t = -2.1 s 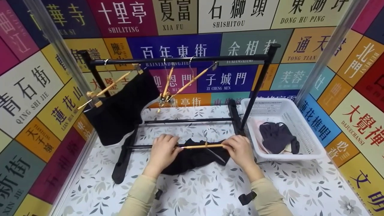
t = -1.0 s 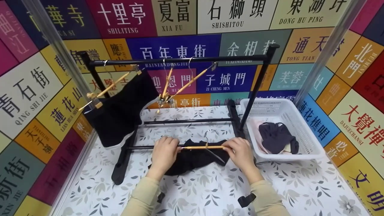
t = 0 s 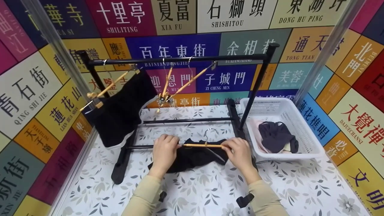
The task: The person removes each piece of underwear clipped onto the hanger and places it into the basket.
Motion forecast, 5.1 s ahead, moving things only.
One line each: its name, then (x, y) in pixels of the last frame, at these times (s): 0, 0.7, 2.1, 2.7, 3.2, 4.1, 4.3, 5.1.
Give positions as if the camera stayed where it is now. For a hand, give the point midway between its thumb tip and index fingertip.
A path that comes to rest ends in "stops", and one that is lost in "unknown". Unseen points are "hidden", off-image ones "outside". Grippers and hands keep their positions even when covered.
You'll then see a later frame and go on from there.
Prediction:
left hand: (184, 138) (184, 138) (187, 140) (195, 143) (198, 145) (195, 147) (195, 147) (192, 149)

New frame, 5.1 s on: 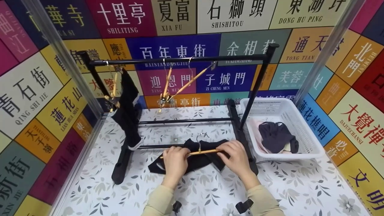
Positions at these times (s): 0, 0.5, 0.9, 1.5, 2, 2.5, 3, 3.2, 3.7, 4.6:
wooden clip hanger: (199, 152) (195, 154) (191, 155) (185, 154) (181, 154) (178, 152) stops
left hand: (192, 149) (188, 153) (184, 155) (179, 156) (174, 156) stops
right hand: (221, 147) (220, 149) (220, 151) (215, 155) (213, 154) (210, 155) (209, 155) (209, 156) (210, 158) (215, 160)

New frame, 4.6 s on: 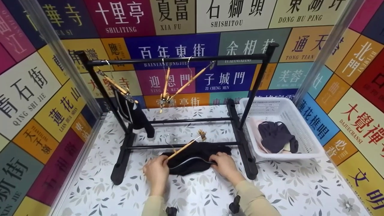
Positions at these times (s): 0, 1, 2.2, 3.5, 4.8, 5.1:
wooden clip hanger: (176, 152) (178, 153) (187, 157) (190, 157) (180, 150) (179, 150)
black underwear with gray trim: (193, 158) (195, 159) (224, 154) (283, 116) (279, 134) (278, 137)
left hand: (171, 155) (172, 155) (182, 159) (184, 158) (173, 153) (172, 153)
right hand: (214, 160) (223, 150) (245, 128) (307, 92) (294, 116) (291, 121)

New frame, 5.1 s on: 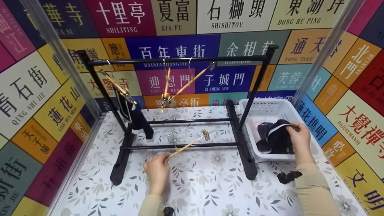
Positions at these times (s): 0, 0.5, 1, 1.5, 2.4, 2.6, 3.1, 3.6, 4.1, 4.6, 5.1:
wooden clip hanger: (179, 151) (175, 149) (168, 147) (161, 146) (155, 147) (155, 146) (152, 139) (148, 133) (145, 128) (142, 124) (138, 117)
black underwear with gray trim: (277, 137) (271, 141) (268, 140) stops
left hand: (172, 153) (169, 152) (163, 150) (157, 149) (152, 151) (151, 150) (148, 144) (143, 139) (139, 134) (136, 129) (131, 122)
right hand: (290, 122) (283, 128) (283, 129) (280, 128) (277, 128) (276, 128) (274, 128) (268, 130) (262, 133) (258, 135) (256, 136)

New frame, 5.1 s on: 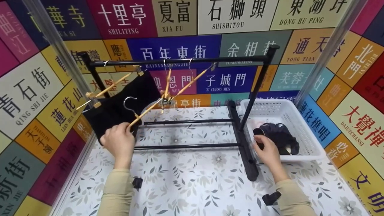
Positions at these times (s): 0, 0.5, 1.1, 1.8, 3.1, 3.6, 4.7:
wooden clip hanger: (139, 118) (134, 112) (131, 103) (130, 90) (135, 87) (136, 88) (139, 84)
left hand: (132, 122) (128, 117) (124, 106) (124, 94) (128, 91) (134, 90) (136, 90)
right hand: (257, 137) (254, 138) (249, 139) (242, 141) (228, 148) (227, 143) (226, 138)

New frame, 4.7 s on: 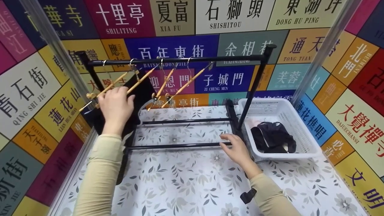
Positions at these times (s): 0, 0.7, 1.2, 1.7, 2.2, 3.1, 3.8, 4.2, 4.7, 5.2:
wooden clip hanger: (111, 85) (111, 86) (111, 86) (111, 86) (111, 86) (109, 82) (129, 97) (140, 108) (151, 121) (162, 131)
black underwear with gray trim: (136, 106) (121, 114) (122, 114) (123, 114) (123, 113) (125, 105) (136, 121) (146, 127) (156, 133) (164, 140)
left hand: (134, 90) (113, 86) (110, 91) (109, 95) (106, 96) (103, 94) (116, 115) (127, 126) (140, 132) (150, 138)
right hand: (224, 137) (217, 147) (214, 149) (213, 150) (211, 149) (205, 143) (207, 136) (211, 132) (213, 128) (215, 127)

